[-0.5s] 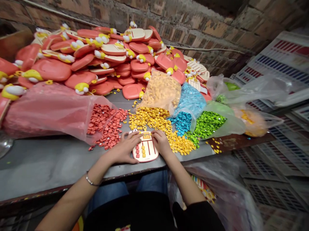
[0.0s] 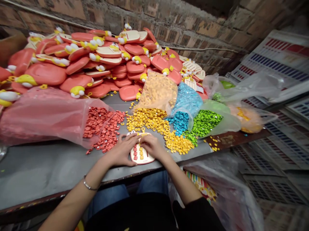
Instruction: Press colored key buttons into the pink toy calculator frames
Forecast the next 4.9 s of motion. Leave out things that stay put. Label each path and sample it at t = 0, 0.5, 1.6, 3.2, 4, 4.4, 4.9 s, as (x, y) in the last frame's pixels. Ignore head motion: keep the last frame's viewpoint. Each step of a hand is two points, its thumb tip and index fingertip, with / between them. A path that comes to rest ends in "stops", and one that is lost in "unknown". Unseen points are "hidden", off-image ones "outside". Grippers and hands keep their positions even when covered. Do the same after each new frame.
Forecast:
right hand: (142, 144)/(142, 146) (177, 127)/(173, 126) (150, 141)/(149, 145) (173, 128)/(169, 127) unknown

